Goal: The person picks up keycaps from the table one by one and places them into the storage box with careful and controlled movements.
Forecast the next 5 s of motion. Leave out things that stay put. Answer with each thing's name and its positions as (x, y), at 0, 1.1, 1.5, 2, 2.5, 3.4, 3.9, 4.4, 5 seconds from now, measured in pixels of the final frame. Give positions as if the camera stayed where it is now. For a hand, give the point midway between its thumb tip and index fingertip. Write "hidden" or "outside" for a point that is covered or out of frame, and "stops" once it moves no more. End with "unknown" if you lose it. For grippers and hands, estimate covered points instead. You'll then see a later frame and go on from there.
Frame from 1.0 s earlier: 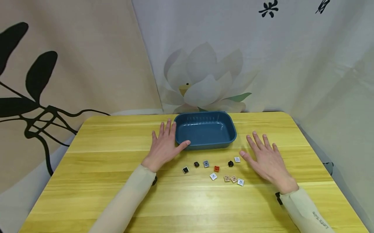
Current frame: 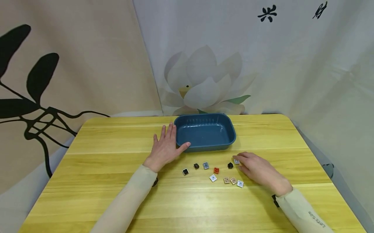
white keycap: (237, 162) (235, 145) (222, 136) (210, 134) (209, 136) stops
right hand: (232, 161) (230, 146) (216, 137) (206, 134) (202, 135) (209, 140) (222, 150) (223, 163) (225, 168)

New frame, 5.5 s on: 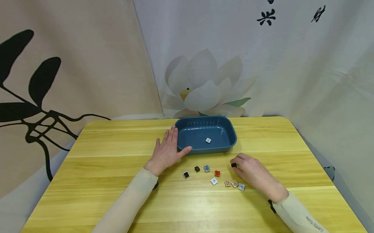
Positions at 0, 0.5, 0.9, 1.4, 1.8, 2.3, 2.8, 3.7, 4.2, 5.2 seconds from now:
black keycap: (234, 165) (231, 158) (230, 152) (222, 139) (216, 137) (214, 135) hidden hidden (213, 138) (213, 138)
right hand: (228, 165) (226, 159) (224, 153) (216, 140) (210, 138) (208, 135) (209, 135) (207, 133) (211, 136) (222, 166)

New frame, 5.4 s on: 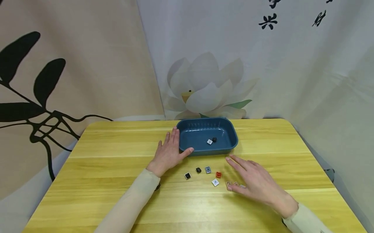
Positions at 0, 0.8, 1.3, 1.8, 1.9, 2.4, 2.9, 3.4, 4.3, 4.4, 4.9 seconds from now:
white keycap: (243, 188) (243, 188) (243, 188) (243, 185) (243, 185) (242, 174) (238, 159) (231, 149) (222, 137) (221, 136) (219, 135)
right hand: (223, 173) (231, 184) (236, 187) (237, 187) (237, 186) (236, 175) (231, 160) (226, 151) (216, 138) stops

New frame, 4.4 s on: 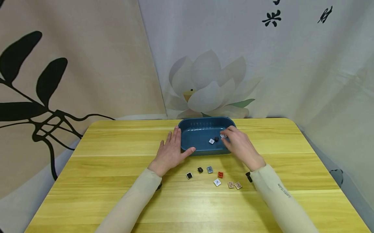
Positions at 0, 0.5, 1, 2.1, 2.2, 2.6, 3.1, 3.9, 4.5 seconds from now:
right hand: (217, 137) (216, 135) (216, 136) (216, 134) (217, 134) (219, 140) (224, 155) (227, 179) (227, 185)

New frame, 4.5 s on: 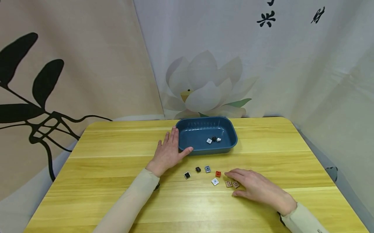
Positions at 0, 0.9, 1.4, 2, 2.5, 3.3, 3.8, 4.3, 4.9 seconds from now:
pinkish beige keycap: (236, 184) (237, 184) (240, 179) (239, 167) (231, 157) (221, 139) (216, 137) (214, 137) (215, 142)
right hand: (225, 184) (230, 184) (234, 180) (233, 168) (224, 158) (214, 142) (210, 137) stops

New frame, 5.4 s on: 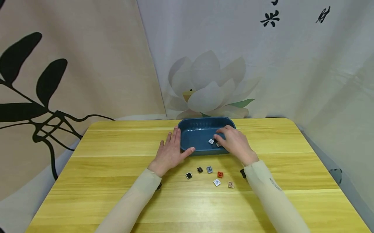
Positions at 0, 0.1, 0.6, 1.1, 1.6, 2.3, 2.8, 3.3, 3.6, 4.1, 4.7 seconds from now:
pinkish beige keycap: (231, 184) (231, 184) (231, 184) (231, 184) (231, 184) (231, 184) (231, 186) (232, 186) (231, 178) (228, 160) (219, 151)
right hand: (212, 135) (213, 136) (217, 145) (220, 156) (217, 172) (219, 186) (223, 187) (225, 187) (225, 179) (221, 162) (213, 152)

